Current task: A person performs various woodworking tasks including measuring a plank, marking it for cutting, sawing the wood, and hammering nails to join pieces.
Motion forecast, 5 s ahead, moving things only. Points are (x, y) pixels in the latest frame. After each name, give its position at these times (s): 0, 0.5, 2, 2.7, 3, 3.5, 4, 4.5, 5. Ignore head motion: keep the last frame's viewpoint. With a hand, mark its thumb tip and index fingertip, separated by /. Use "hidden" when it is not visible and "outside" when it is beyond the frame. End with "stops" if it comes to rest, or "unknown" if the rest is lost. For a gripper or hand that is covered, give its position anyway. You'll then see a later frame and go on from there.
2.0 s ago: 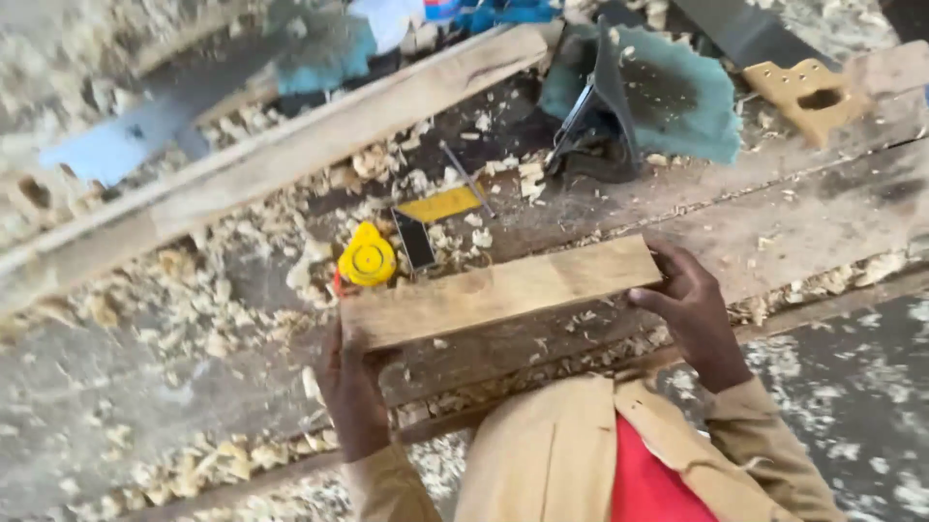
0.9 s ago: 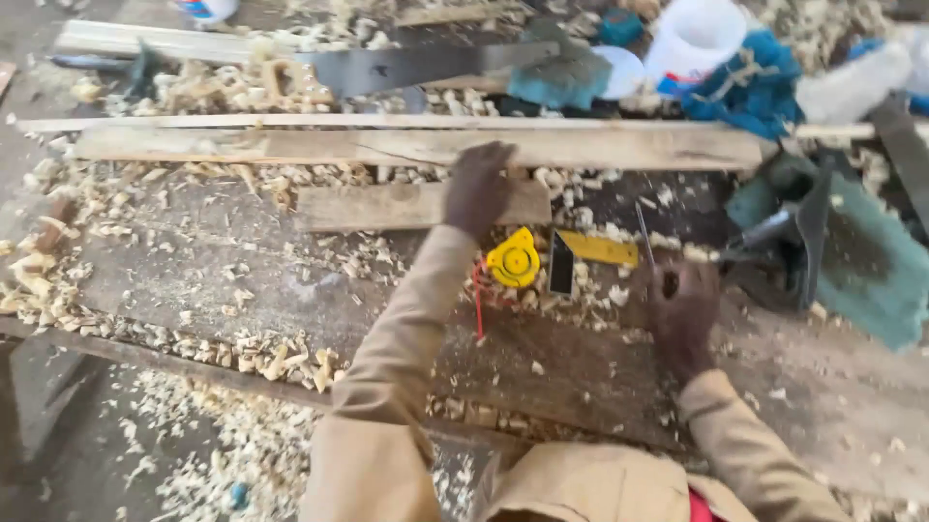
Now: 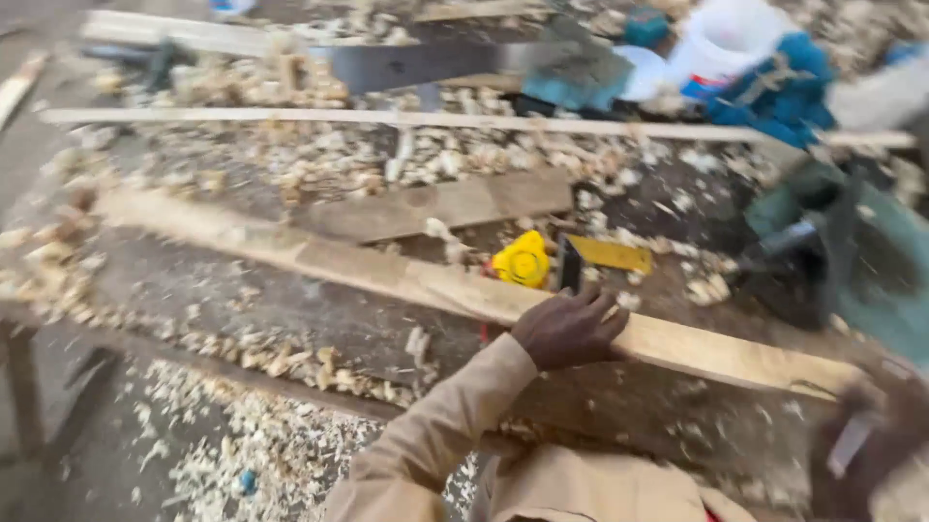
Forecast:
long wooden plank: (464, 294) (603, 385) (463, 342) (462, 343) (525, 356) (584, 386) (544, 380) stops
yellow tape measure: (523, 261) (523, 261) (530, 257) (551, 288) (547, 290) (563, 364) (713, 479) (546, 422) (506, 442)
pencil: (849, 442) outside outside (871, 449) (784, 431) (907, 496) (818, 484) outside outside
left hand: (628, 354)/(616, 309) (644, 429)/(643, 385) (566, 279)/(551, 241) (603, 316)/(586, 267) (597, 301)/(579, 279) (571, 334)/(628, 330) (793, 478)/(756, 422) (592, 389)/(564, 403) (563, 404)/(534, 410)
right hand: (854, 371)/(850, 382) outside outside (877, 420)/(916, 403) (778, 436)/(817, 390) (903, 449)/(888, 433) (808, 473)/(796, 454) outside outside

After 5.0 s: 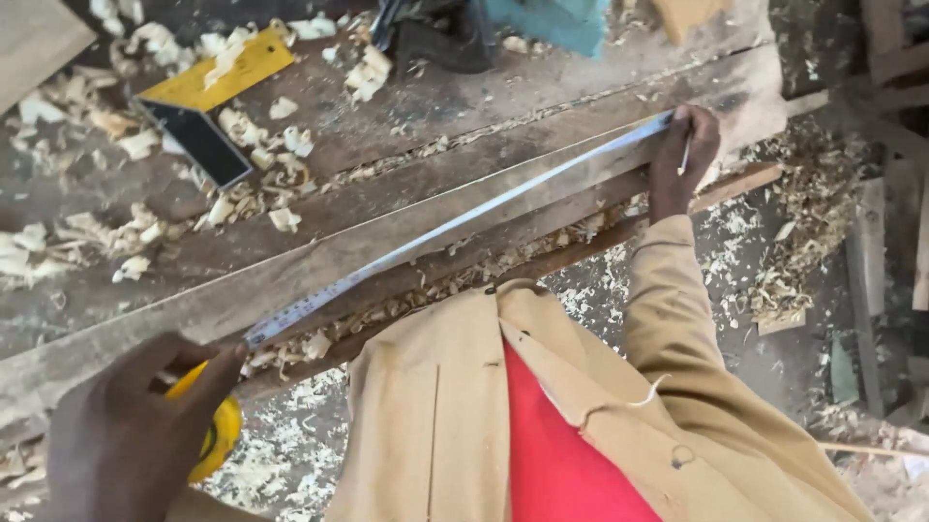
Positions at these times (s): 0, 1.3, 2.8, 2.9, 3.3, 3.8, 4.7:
yellow tape measure: (208, 423) (231, 370) outside outside outside outside (232, 408)
pencil: (685, 152) (491, 225) (593, 114) (566, 118) (463, 157) (545, 104) (688, 228)
left hand: (232, 347)/(212, 372) (223, 302)/(193, 341) (64, 420)/(83, 421) outside outside outside (277, 338)/(264, 349)
right hand: (680, 110)/(669, 109) (447, 225)/(440, 221) (573, 167)/(577, 191) (582, 156)/(581, 162) (497, 181)/(495, 176) (569, 144)/(563, 134) (694, 245)/(688, 229)

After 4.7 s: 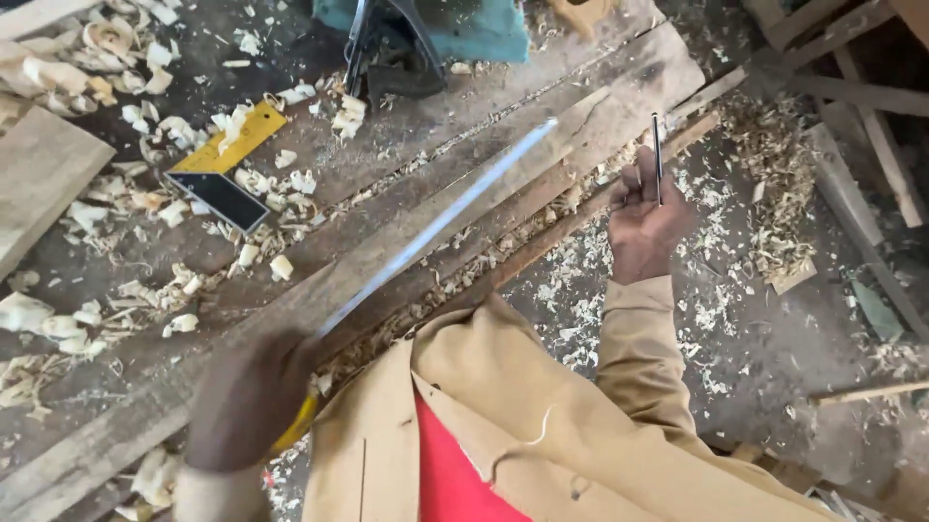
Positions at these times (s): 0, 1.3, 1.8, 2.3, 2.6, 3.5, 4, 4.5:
yellow tape measure: (298, 421) (404, 332) (417, 328) (423, 327) (421, 327) (121, 257) stops
pencil: (656, 160) (641, 96) (520, 206) (488, 221) (487, 219) (531, 191) (527, 197) (490, 221)
yellow and black try square: (225, 155) (225, 155) (225, 155) (225, 155) (225, 155) (225, 155) (261, 185) (384, 245)
left hand: (325, 344)/(315, 364) (406, 244)/(390, 276) (401, 242)/(387, 267) (402, 246)/(389, 263) (403, 244)/(390, 261) (155, 186)/(83, 186) (255, 213)/(230, 185) (394, 310)/(400, 268)
right hand: (667, 171)/(657, 160) (623, 125)/(610, 127) (462, 199)/(459, 195) (426, 222)/(416, 217) (422, 221)/(414, 221) (466, 186)/(450, 191) (454, 188)/(441, 195) (413, 212)/(398, 212)

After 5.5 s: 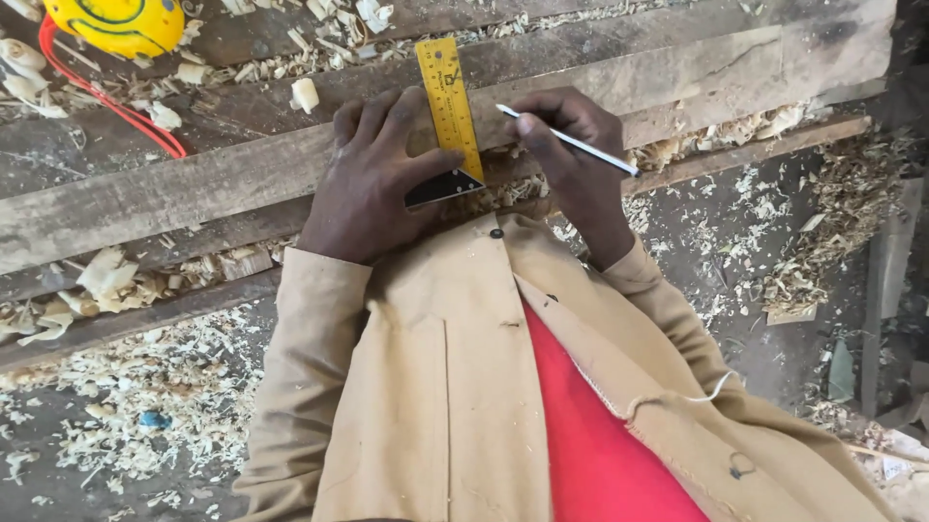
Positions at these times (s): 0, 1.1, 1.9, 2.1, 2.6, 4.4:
long wooden plank: (290, 168) (421, 146) (550, 101) (617, 55) outside outside
pencil: (569, 141) outside outside outside hidden hidden
yellow and black try square: (451, 128) outside outside outside hidden hidden
left hand: (459, 202)/(458, 163) (404, 140)/(336, 91) (687, 123)/(693, 67) (763, 67)/(771, 8) outside outside
right hand: (524, 112)/(515, 102) (545, 129)/(554, 58) outside outside outside outside

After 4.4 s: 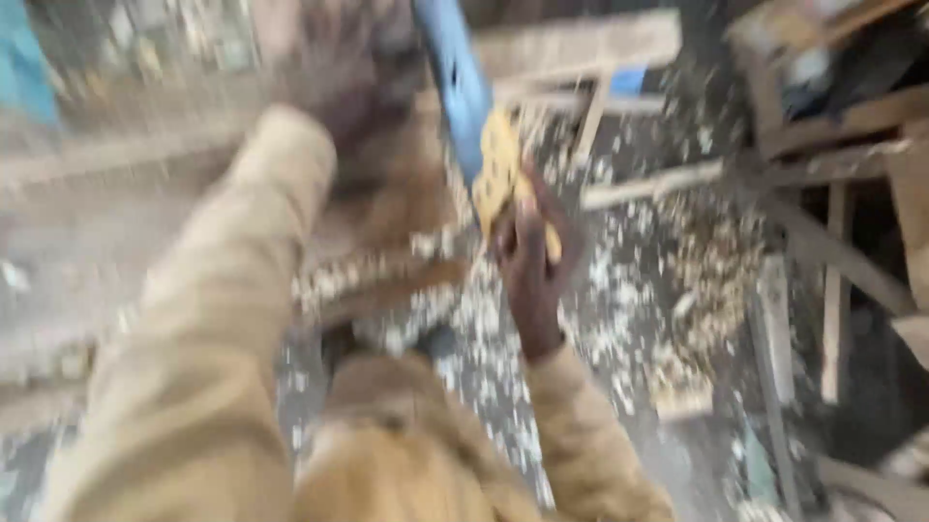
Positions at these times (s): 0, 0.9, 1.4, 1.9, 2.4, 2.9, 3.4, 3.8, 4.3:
long wooden plank: (189, 128) (89, 101) (111, 114) (110, 106) (150, 108) (136, 84) (179, 128) (143, 104) (137, 97)
hand saw with yellow wooden handle: (467, 109) (422, 17) (482, 155) (495, 212) (501, 193) (482, 112) (475, 39) (497, 149) (502, 225)
left hand: (412, 105)/(424, 41) (348, 101)/outside (359, 100)/outside (371, 105)/outside (378, 116)/outside (381, 98)/outside (388, 102)/outside (371, 96)/outside (369, 102)/outside
right hand: (548, 214)/(542, 176) (485, 140)/(487, 99) (536, 254)/(536, 216) (548, 336)/(550, 303) (553, 333)/(547, 290) (546, 270)/(537, 228) (518, 122)/(516, 80) (521, 264)/(544, 221) (578, 344)/(566, 306)

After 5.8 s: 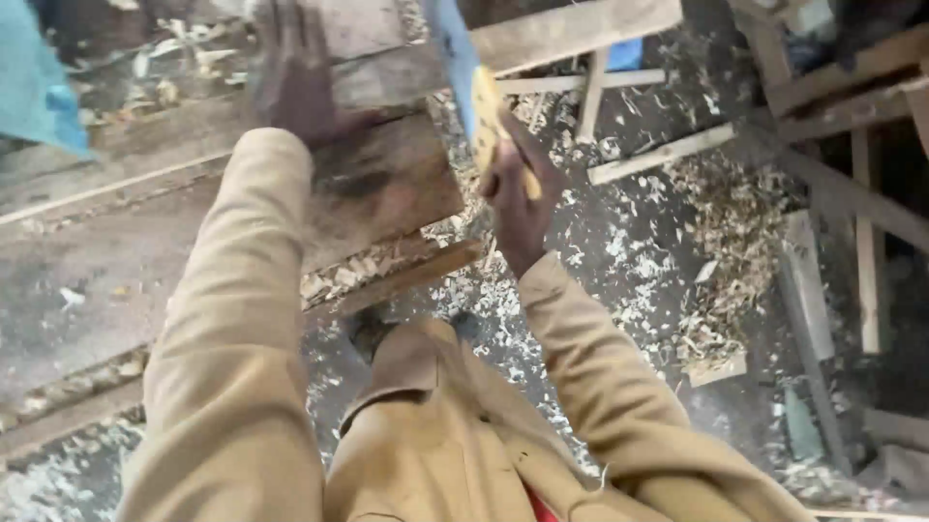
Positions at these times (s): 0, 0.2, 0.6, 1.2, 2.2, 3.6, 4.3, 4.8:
long wooden plank: (189, 133) (209, 149) (197, 129) (204, 166) (174, 187) (202, 161) (162, 228) (183, 193)
hand saw with yellow wooden handle: (464, 73) (503, 171) (462, 19) (479, 105) (467, 102) (541, 241) (528, 163) (468, 116)
left hand: (397, 131)/(334, 36) (406, 135)/(331, 41) (405, 130)/(332, 26) (410, 146)/(336, 46) (370, 146)/(280, 95) (381, 121)/(290, 132) (355, 183)/(313, 160) (353, 159)/(303, 52)
right hand: (530, 188)/(526, 155) (576, 293)/(567, 254) (522, 75)/(501, 63) (546, 179)/(543, 150) (538, 189)/(528, 147) (616, 359)/(592, 331) (596, 262)/(583, 217) (536, 177)/(520, 139)

